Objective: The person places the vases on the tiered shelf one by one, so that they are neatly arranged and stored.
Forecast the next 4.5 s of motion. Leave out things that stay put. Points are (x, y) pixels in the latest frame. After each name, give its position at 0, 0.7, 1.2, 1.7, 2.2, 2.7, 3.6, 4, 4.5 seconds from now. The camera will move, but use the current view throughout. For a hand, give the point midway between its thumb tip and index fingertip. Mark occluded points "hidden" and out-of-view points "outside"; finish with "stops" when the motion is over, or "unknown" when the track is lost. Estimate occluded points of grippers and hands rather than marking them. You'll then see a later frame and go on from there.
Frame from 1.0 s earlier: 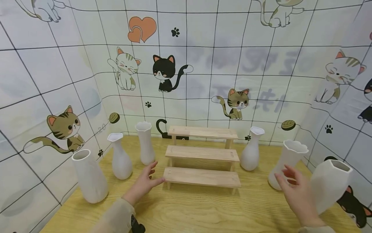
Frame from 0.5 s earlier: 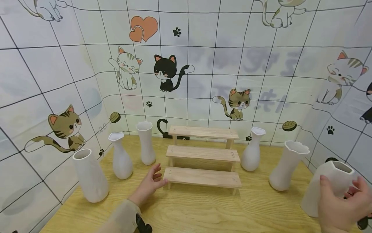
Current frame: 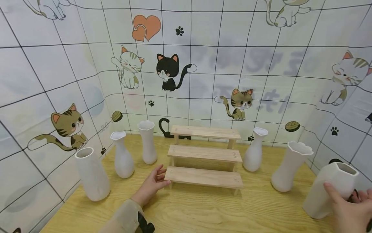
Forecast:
white faceted vase with pentagonal mouth: (330, 190) (330, 189) (327, 189) (301, 175) (277, 164) (258, 160) (241, 157) (235, 155) (227, 155)
right hand: (353, 186) (332, 181) (330, 183) (300, 170) (278, 160) (260, 156) (245, 151) (239, 149) (232, 150)

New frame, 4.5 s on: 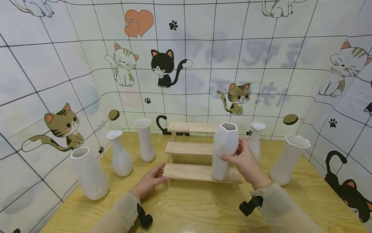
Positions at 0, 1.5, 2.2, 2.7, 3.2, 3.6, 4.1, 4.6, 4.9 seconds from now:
white faceted vase with pentagonal mouth: (224, 151) (214, 151) stops
left hand: (169, 170) (169, 170) (169, 169) (169, 170) (169, 170) (169, 170) (167, 169) (146, 153) (98, 143)
right hand: (229, 146) (218, 146) (217, 146) (228, 153) (240, 164) (239, 171) stops

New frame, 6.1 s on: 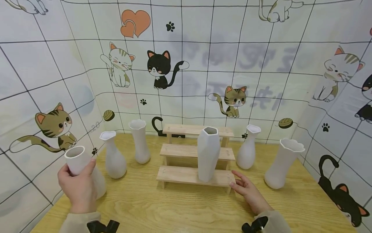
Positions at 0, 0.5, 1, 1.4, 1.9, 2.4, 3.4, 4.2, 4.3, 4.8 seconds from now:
white tapered vase with round mouth: (85, 173) (100, 170) (123, 162) (137, 158) (153, 155) (166, 154) (176, 153) (180, 152) (181, 152) (184, 152)
left hand: (84, 160) (101, 156) (124, 149) (138, 146) (156, 143) (168, 142) (180, 140) (185, 138) (185, 138) (189, 139)

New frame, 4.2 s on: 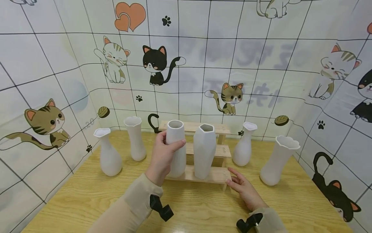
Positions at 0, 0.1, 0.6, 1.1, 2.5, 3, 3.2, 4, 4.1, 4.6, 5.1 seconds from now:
left hand: (181, 136) (181, 136) (185, 137) (187, 137) (181, 144) (142, 146) (129, 146) (108, 153) (109, 154) (112, 158) (111, 158)

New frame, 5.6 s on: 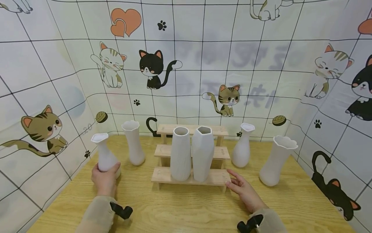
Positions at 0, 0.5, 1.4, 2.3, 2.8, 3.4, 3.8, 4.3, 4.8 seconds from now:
white bulbous vase with narrow neck: (107, 157) (106, 158) (116, 155) (135, 144) (146, 137) (157, 131) (163, 130) (165, 128) (168, 128)
left hand: (111, 162) (111, 163) (120, 162) (140, 151) (151, 144) (161, 139) (167, 137) (171, 136) (172, 136)

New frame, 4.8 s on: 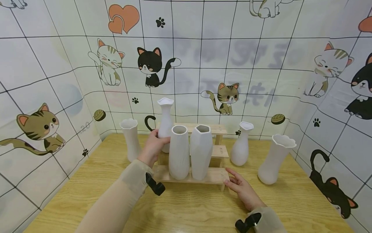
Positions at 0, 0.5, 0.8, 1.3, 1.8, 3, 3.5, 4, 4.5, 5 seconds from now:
left hand: (171, 134) (173, 135) (173, 136) (171, 132) (173, 132) (156, 165) (159, 171) stops
right hand: (228, 174) (228, 174) (227, 173) (228, 173) (228, 173) (228, 173) (228, 174) (251, 165) (281, 167) (275, 166)

